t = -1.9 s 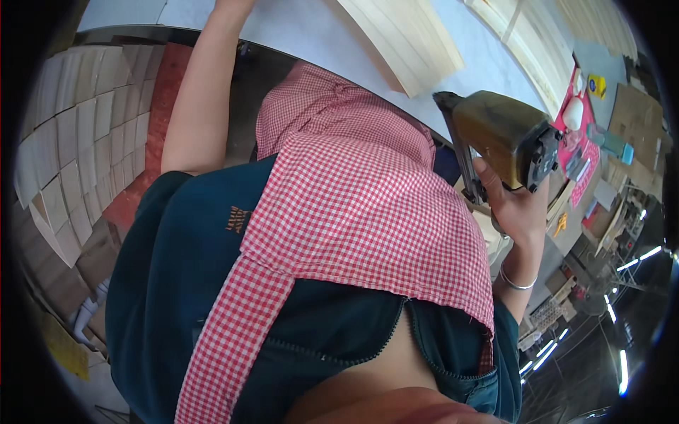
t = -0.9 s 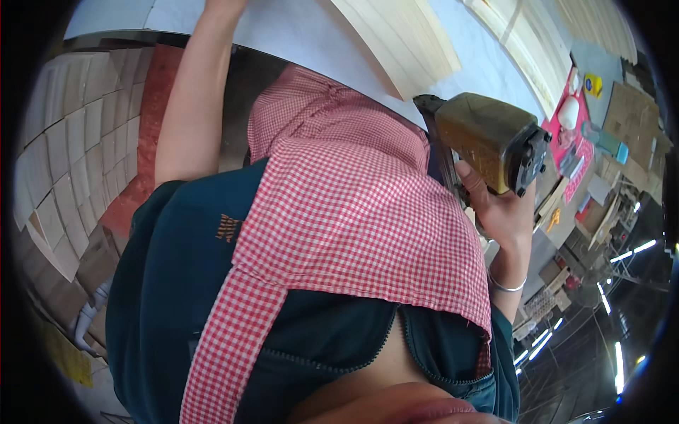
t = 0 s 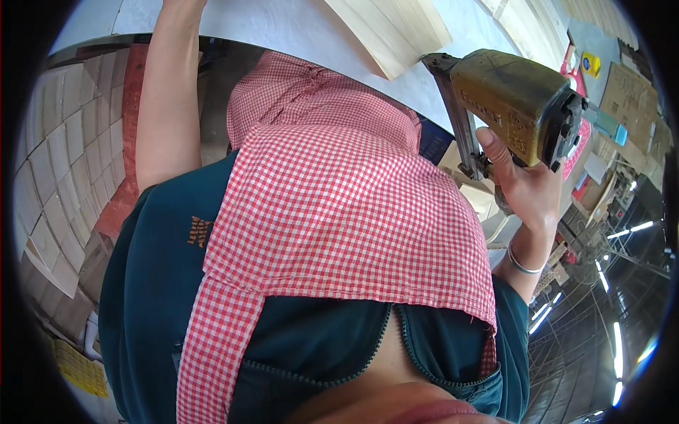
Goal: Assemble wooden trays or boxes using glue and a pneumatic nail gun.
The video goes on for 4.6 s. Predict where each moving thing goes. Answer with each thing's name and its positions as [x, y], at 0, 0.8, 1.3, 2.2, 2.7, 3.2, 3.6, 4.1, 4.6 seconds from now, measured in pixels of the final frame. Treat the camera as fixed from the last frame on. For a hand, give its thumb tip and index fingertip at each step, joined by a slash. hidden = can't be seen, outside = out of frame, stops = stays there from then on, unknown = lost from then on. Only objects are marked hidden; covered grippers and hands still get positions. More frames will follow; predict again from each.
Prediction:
pneumatic nail gun: [505, 106] [511, 102] [509, 121] [491, 83] [496, 96] [492, 90] [510, 97] [486, 114] [486, 118]
wooden box with bottom panel: [386, 23] [367, 23] [369, 30] [299, 31] [374, 23] [391, 23] [390, 23] [455, 33] [461, 36]
left hand: outside outside [370, 55]/[374, 25] [379, 53]/[367, 12] [343, 55]/[334, 17] [350, 60]/[339, 23] [319, 70]/outside [375, 63]/outside [389, 62]/outside
right hand: [482, 131]/[502, 109] [478, 129]/[495, 110] [487, 137]/[501, 126] [468, 101]/[476, 101] [476, 114]/[483, 112] [464, 104]/[471, 105] [477, 115]/[488, 111] [445, 140]/[464, 120] [444, 139]/[460, 127]

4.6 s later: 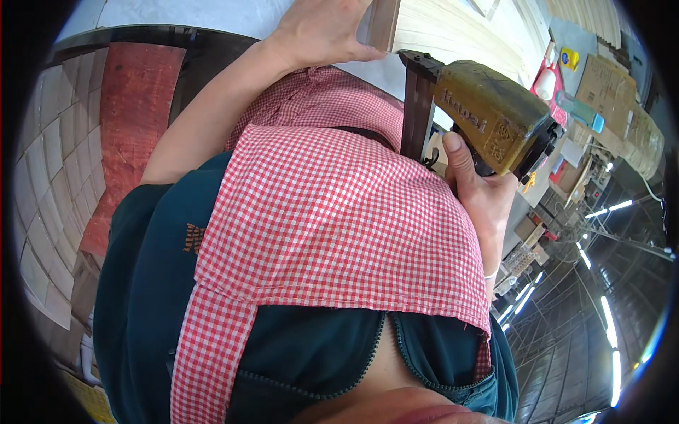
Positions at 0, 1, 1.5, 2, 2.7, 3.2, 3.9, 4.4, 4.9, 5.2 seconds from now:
pneumatic nail gun: [486, 119] [499, 101] [506, 94] [558, 134] [518, 134] [524, 162] stops
wooden box with bottom panel: [462, 37] [451, 29] [445, 21] [463, 42] [408, 26] [414, 21] outside outside hidden hidden
left hand: [390, 62]/outside [386, 70]/outside [383, 64]/outside [388, 38]/outside outside/[283, 2] outside unknown
right hand: [445, 139]/[460, 127] [455, 125]/[476, 107] [465, 119]/[485, 96] [536, 142]/[541, 139] [513, 140]/[521, 143] [504, 48]/[497, 35] [426, 60]/[424, 59] [383, 31]/[389, 31] [290, 88]/[268, 34] [291, 81]/[281, 44]

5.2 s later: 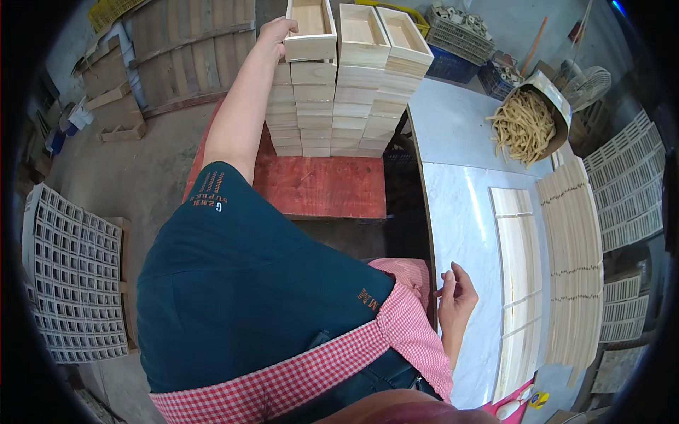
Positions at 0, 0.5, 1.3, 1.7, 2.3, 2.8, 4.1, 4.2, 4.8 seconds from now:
grooved wooden strip that folds into a box frame: [505, 293] [505, 293] [505, 293] [505, 293] [505, 304] [523, 311] [489, 337] stops
left hand: [289, 19]/[284, 5] [273, 18]/[266, 11] [233, 16]/[230, 18] [418, 169]/[418, 183] [493, 219]/[502, 215] [479, 225]/[485, 225] [489, 307]/[495, 297] [489, 307]/[494, 298] [457, 307]/[497, 299]
right hand: [451, 273]/[453, 264] [442, 276]/[445, 269] [438, 288]/[442, 281] [489, 355]/[495, 353] [488, 374]/[496, 372] [500, 389]/[503, 390] [470, 328]/[471, 338] stops

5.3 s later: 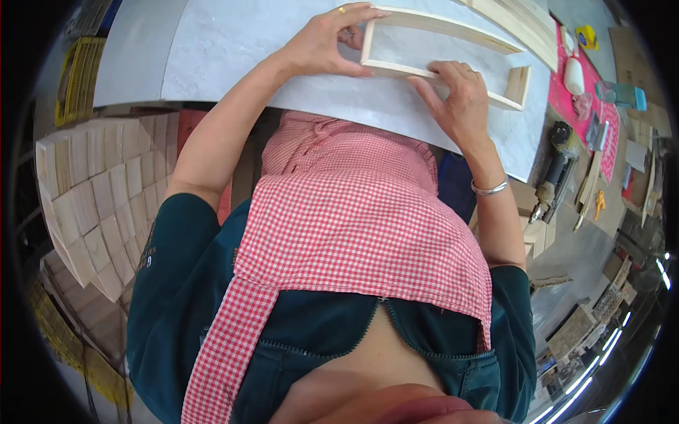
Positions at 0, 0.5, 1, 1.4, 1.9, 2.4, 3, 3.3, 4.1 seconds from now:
grooved wooden strip that folds into a box frame: [448, 57] [438, 56] [433, 54] [422, 40] [423, 47] [417, 49] [406, 43] [407, 44] [400, 40]
left hand: [366, 68]/[384, 17] [358, 76]/[373, 7] [348, 70]/[360, 1] [314, 37]/outside [312, 39]/[336, 12] [312, 61]/[330, 17] [495, 103]/[504, 62] [491, 102]/[503, 65] [486, 96]/[502, 64]
right hand: [414, 76]/[428, 65] [523, 66]/[520, 66] [519, 58]/[515, 50] [511, 79]/[522, 60] [504, 98]/[519, 82] [493, 101]/[511, 86] [486, 103]/[510, 81] [478, 111]/[509, 91] [468, 112]/[501, 90]

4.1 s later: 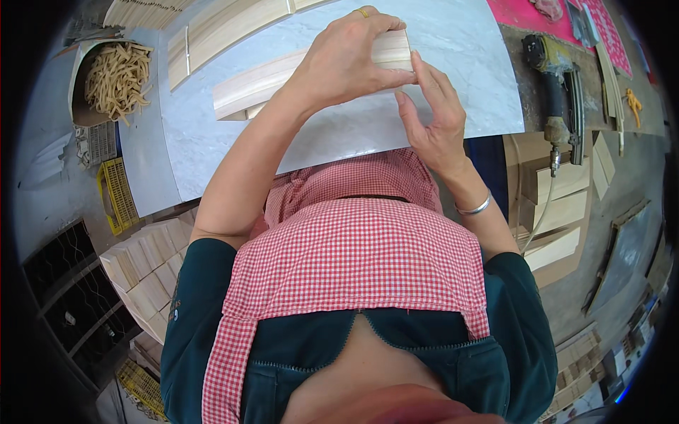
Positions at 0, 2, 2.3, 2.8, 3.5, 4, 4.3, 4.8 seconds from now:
pneumatic nail gun: [553, 87] [555, 76] [559, 62] [447, 5] [429, 3] [451, 21] [433, 47] [425, 53]
grooved wooden strip that folds into a box frame: [302, 76] [310, 70] [317, 67] [316, 67] [316, 68] [311, 66] stops
left hand: [402, 73]/[397, 28] [402, 66]/[390, 34] [404, 65]/[396, 33] [402, 61]/[392, 40] [402, 61]/[391, 41] [406, 70]/[393, 45] [407, 78]/[396, 46] [411, 77]/[403, 45]
right hand: [398, 100]/[409, 57] [547, 88]/[564, 79] [556, 84]/[566, 83] [479, 33]/outside [469, 24]/outside [494, 33]/outside [485, 70]/[482, 29] [480, 73]/[481, 32]

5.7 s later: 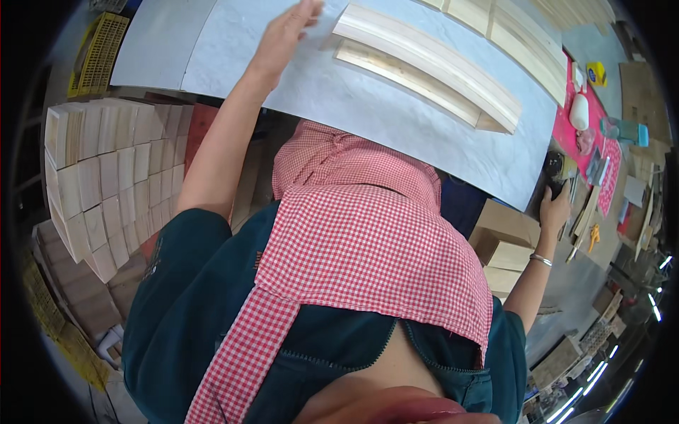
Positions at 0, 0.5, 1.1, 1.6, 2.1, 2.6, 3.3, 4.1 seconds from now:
pneumatic nail gun: [554, 175] [561, 195] stops
grooved wooden strip that folds into a box frame: [430, 66] [434, 68] [453, 102] [455, 92] [460, 73] [432, 61] [431, 68] [458, 80]
left hand: [318, 11]/outside [352, 25]/[355, 25] [379, 44]/[374, 29] [382, 39]/[391, 24] [382, 71]/[390, 26] [389, 70]/[403, 25] [397, 74]/[409, 26] [373, 74]/[393, 29]
right hand: [552, 190]/[568, 179] [480, 134]/[492, 127] [540, 129]/[538, 130] [537, 113]/[531, 126] [533, 73]/[537, 81] [408, 73]/[391, 32] [414, 79]/[389, 46] [427, 78]/[420, 33]

